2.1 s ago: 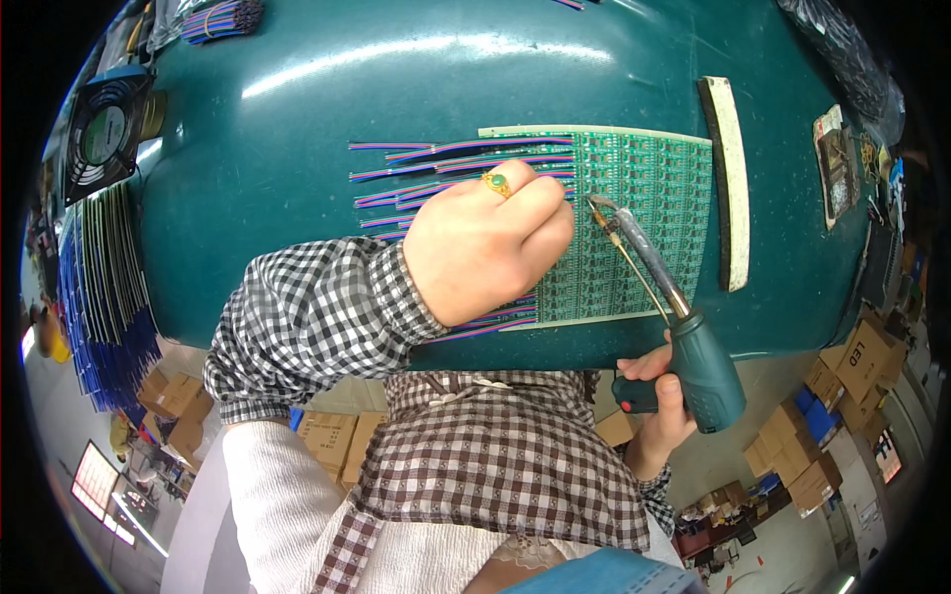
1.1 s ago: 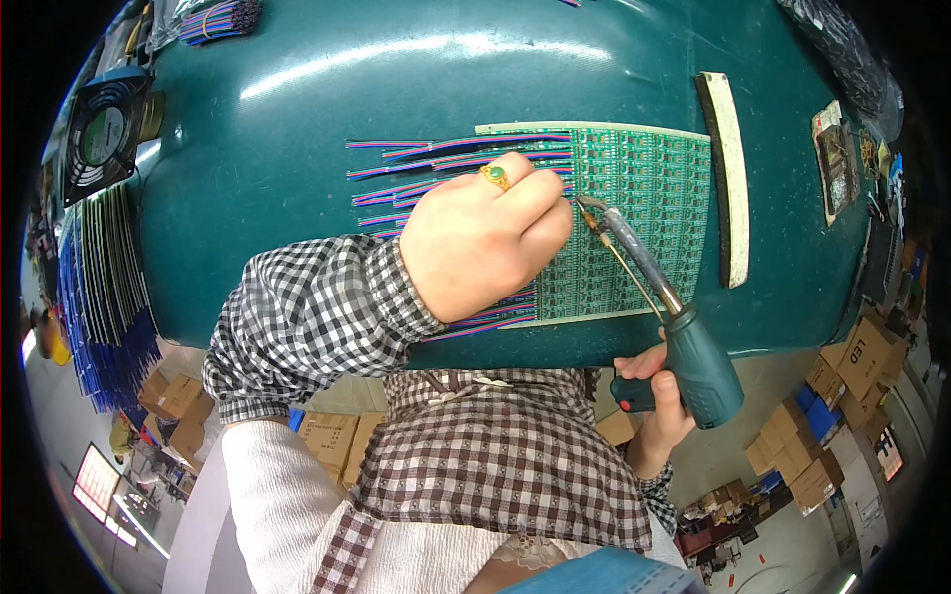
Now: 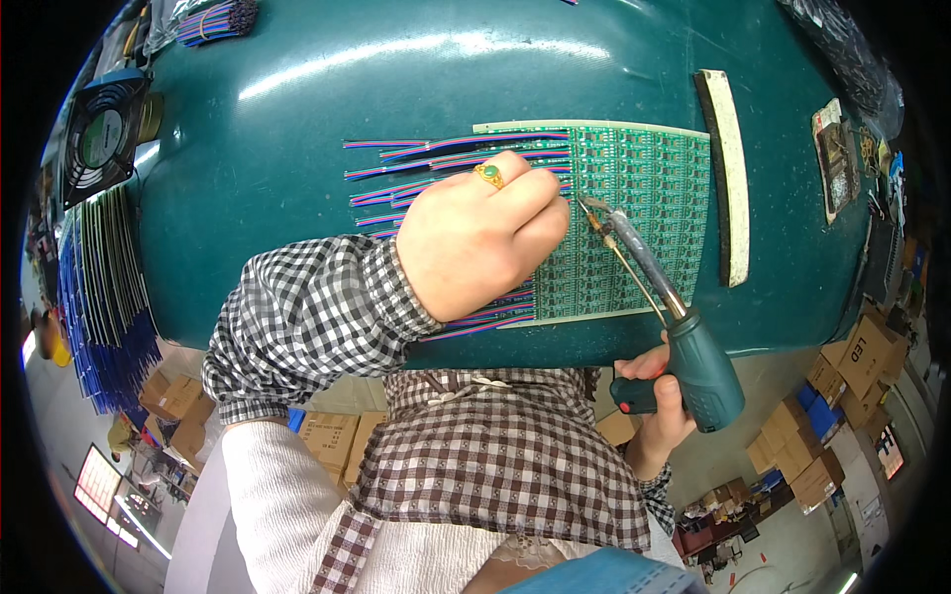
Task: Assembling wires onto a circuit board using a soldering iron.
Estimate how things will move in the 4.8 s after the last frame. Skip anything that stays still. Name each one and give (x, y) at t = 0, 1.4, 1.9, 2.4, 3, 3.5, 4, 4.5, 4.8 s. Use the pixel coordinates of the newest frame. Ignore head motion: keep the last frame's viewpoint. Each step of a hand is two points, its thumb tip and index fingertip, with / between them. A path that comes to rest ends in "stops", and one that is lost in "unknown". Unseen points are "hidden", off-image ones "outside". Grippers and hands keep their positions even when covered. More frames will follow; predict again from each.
teal soldering gun: (689, 334) (689, 334) (689, 335) (687, 335) (684, 334) (709, 333) (750, 326) (745, 321) (750, 341)
multicolored ribbon wire: (566, 195) (567, 197) (568, 198) (567, 200) (566, 200) (534, 203) (500, 206) stops
multicolored ribbon wire: hidden hidden hidden hidden hidden hidden (535, 13) (555, 27) (561, 87)
left hand: (519, 236)/(551, 205) (524, 243)/(555, 206) (524, 247)/(558, 208) (521, 251)/(560, 210) (523, 252)/(560, 209) (522, 248)/(557, 205) (513, 13)/outside (524, 17)/(527, 5) (515, 106)/(545, 87)
right hand: (661, 381)/(666, 325) (664, 383)/(666, 327) (661, 382)/(666, 327) (659, 382)/(665, 328) (656, 381)/(662, 328) (690, 379)/(683, 325) (740, 375)/(721, 315) (736, 371)/(715, 315) (738, 385)/(717, 326)

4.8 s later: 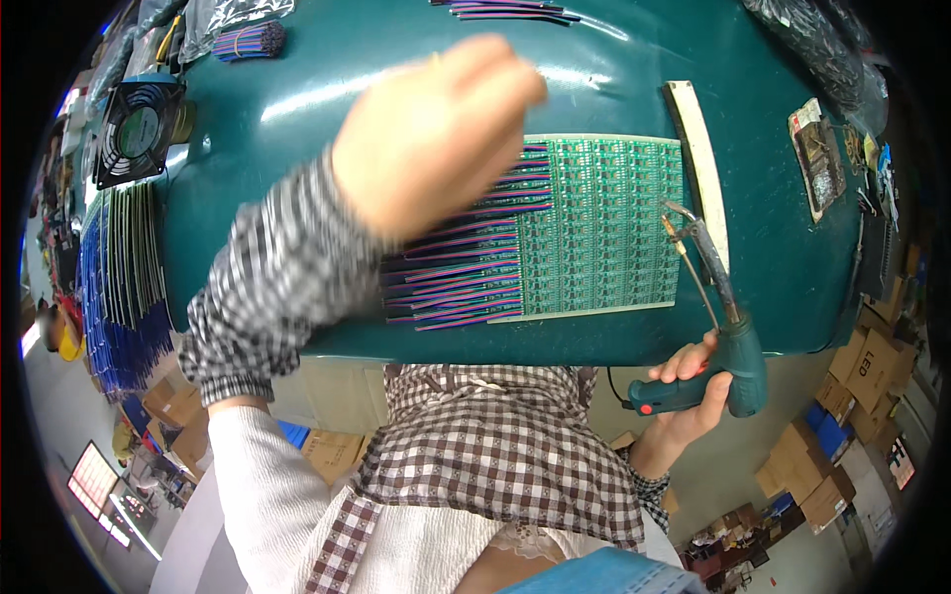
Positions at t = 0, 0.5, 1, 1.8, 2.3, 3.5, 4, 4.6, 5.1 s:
teal soldering gun: (739, 337) (721, 334) (690, 341) (670, 337) stops
multicolored ribbon wire: (540, 108) (546, 211) stops
left hand: (495, 125)/(518, 107) (511, 258)/(539, 219) stops
right hand: (728, 380)/(706, 326) (711, 380)/(692, 327) (670, 385)/(660, 340) (640, 382)/(648, 334) (637, 380)/(645, 333) (648, 382)/(652, 332) stops

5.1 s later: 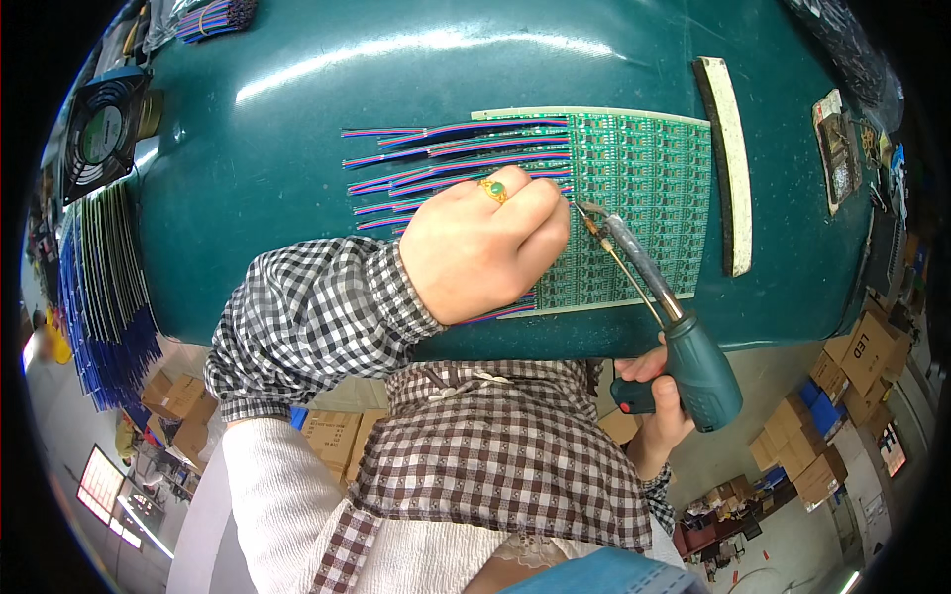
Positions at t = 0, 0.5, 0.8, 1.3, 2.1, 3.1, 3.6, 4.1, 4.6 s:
teal soldering gun: (687, 333) (690, 334) (691, 337) (687, 334) (684, 333) (752, 311) (750, 313) (745, 321) (747, 327)
pile of loose multicolored wires: hidden hidden hidden hidden hidden outside (529, 15) (501, 16) (501, 16)
multicolored ribbon wire: (566, 195) (567, 195) (567, 194) (568, 195) (570, 198) (495, 216) (495, 216) (495, 216) hidden
multicolored ribbon wire: hidden hidden hidden hidden hidden hidden hidden (496, 112) (561, 204)
left hand: (526, 242)/(557, 205) (526, 242)/(560, 205) (526, 243)/(560, 203) (525, 246)/(558, 206) (522, 246)/(559, 206) outside (486, 22)/(512, 7) (533, 121)/(550, 79) (527, 243)/(561, 219)
right hand: (660, 380)/(665, 326) (660, 382)/(667, 326) (665, 378)/(668, 323) (663, 382)/(666, 326) (660, 380)/(663, 326) (743, 357)/(718, 303) (741, 354)/(718, 305) (735, 364)/(714, 310) (739, 374)/(715, 317)

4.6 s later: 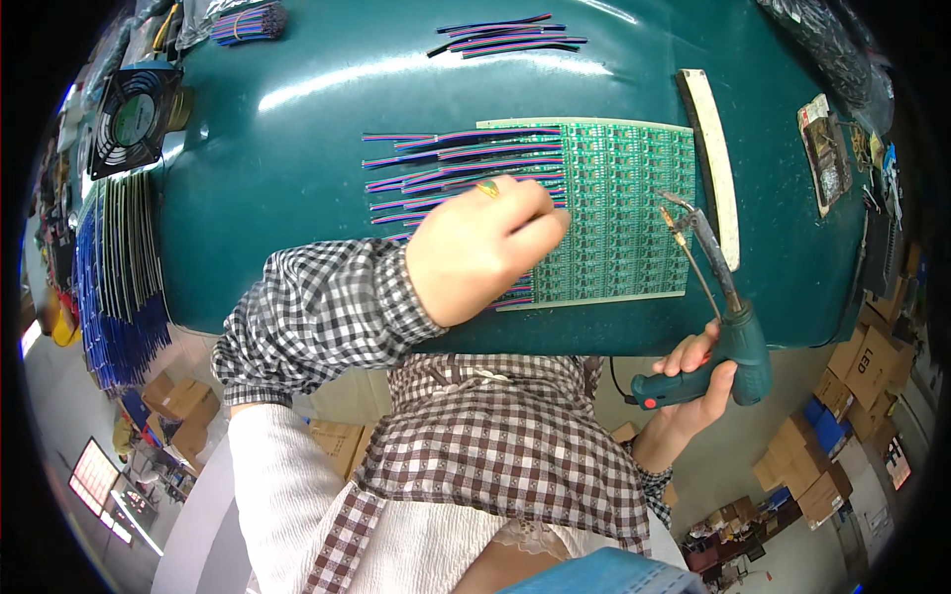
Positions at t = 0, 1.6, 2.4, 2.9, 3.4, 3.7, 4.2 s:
teal soldering gun: (740, 325) (694, 341) (677, 337) stops
right hand: (734, 370)/(709, 318) (672, 385)/(669, 336) (648, 380)/(656, 333) stops

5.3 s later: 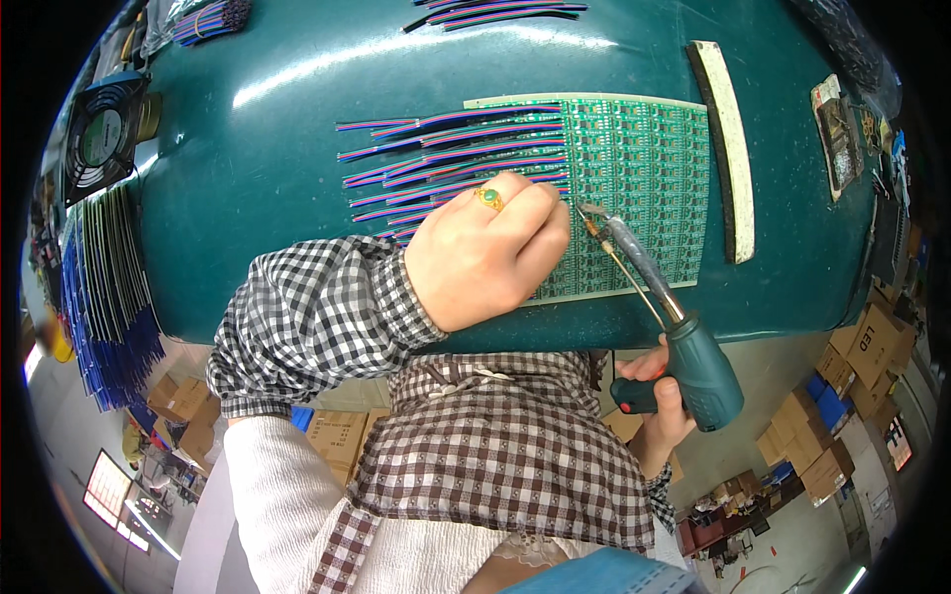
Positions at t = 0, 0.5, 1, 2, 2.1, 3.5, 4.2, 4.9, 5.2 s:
teal soldering gun: (689, 336) (686, 333) (682, 331) (687, 335) (685, 335) (751, 314) (752, 318) (740, 335) (723, 338)
multicolored ribbon wire: (565, 196) (564, 197) (564, 198) (565, 198) (565, 197) (502, 215) (502, 215) hidden hidden
multicolored ribbon wire: hidden hidden hidden hidden hidden (507, 50) (508, 170) (561, 208) (565, 207)
left hand: (526, 250)/(559, 208) (537, 244)/(557, 210) (530, 247)/(561, 206) (530, 247)/(561, 207) (530, 248)/(561, 208) (488, 54)/(489, 37) (535, 177)/(549, 150) (529, 257)/(564, 220) (530, 254)/(563, 218)
right hand: (664, 384)/(663, 326) (661, 380)/(662, 325) (658, 379)/(661, 326) (663, 384)/(661, 327) (662, 383)/(660, 327) (743, 354)/(722, 307) (743, 364)/(722, 308) (727, 378)/(710, 324) (709, 384)/(694, 329)

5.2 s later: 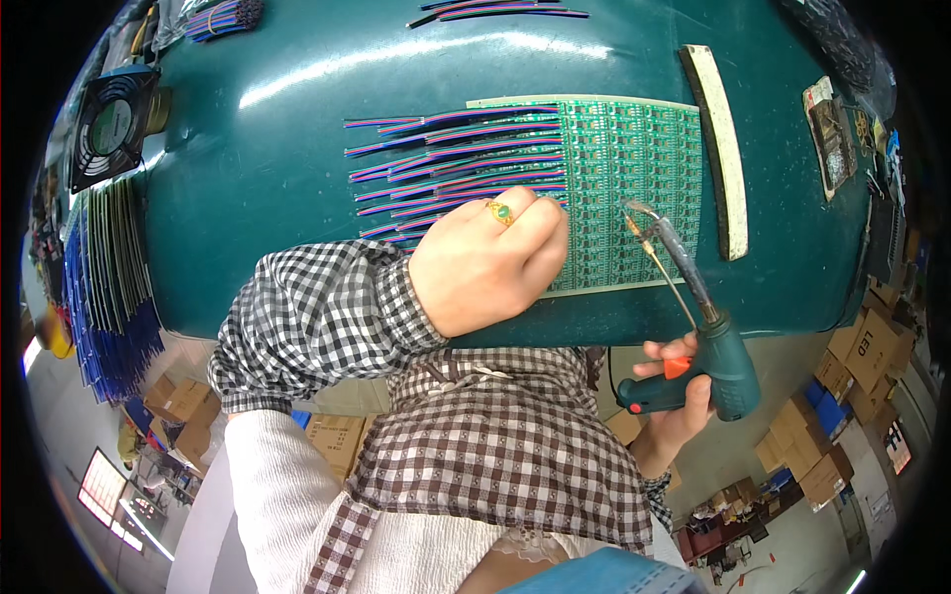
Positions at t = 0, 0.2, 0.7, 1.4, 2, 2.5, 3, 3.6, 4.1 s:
teal soldering gun: (719, 336) (712, 335) (687, 338) stops
right hand: (706, 380)/(690, 327) (699, 383)/(685, 330) (664, 386)/(661, 331) (656, 385)/(654, 333) (649, 380)/(654, 331) (659, 384)/(658, 332) (662, 384)/(658, 331) unknown

